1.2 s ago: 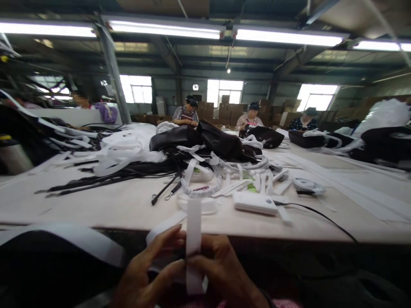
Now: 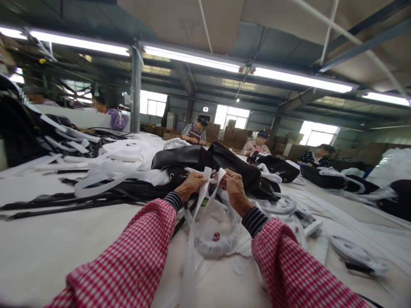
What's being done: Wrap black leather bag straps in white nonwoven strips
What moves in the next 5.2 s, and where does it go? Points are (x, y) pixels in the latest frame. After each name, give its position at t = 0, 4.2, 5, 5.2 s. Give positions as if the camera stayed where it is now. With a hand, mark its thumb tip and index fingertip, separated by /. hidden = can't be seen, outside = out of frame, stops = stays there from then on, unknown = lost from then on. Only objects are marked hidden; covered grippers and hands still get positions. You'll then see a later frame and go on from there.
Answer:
long white nonwoven strip: (192, 235) outside hidden hidden
long white nonwoven strip: (217, 184) hidden hidden outside
right hand: (219, 172)/(216, 178) outside unknown

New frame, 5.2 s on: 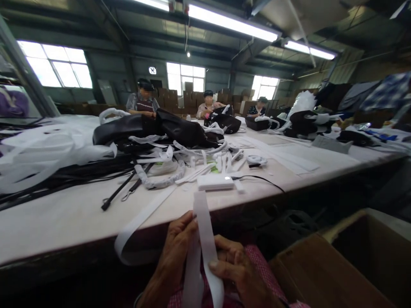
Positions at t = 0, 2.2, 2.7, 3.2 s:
long white nonwoven strip: (193, 269) (346, 161) (319, 208) (363, 221)
long white nonwoven strip: (207, 244) (395, 196) outside outside

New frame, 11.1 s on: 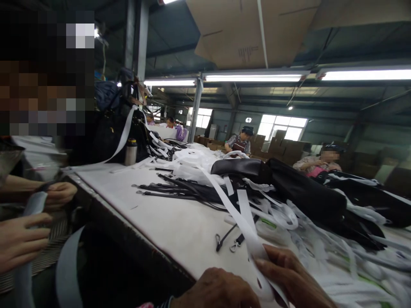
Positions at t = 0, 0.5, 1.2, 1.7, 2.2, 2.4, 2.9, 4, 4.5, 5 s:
long white nonwoven strip: (241, 222) (230, 254) (190, 216) (183, 214) (181, 217) (184, 217) (218, 212) (168, 218) hidden hidden
long white nonwoven strip: hidden hidden hidden (210, 180) (227, 161) (229, 137) (171, 268) (222, 223) hidden hidden
dark leather bag with white-wrapped handles: (299, 192) (299, 192) (299, 192) (299, 192) (299, 192) (299, 192) (299, 192) (299, 192) (299, 192) (261, 178)
left hand: outside (236, 257)/(242, 261) (213, 219)/(206, 222) (190, 216)/(201, 222) (192, 215)/(202, 222) (195, 215)/(204, 222) (225, 227)/(210, 243) (207, 194)/(209, 209) unknown

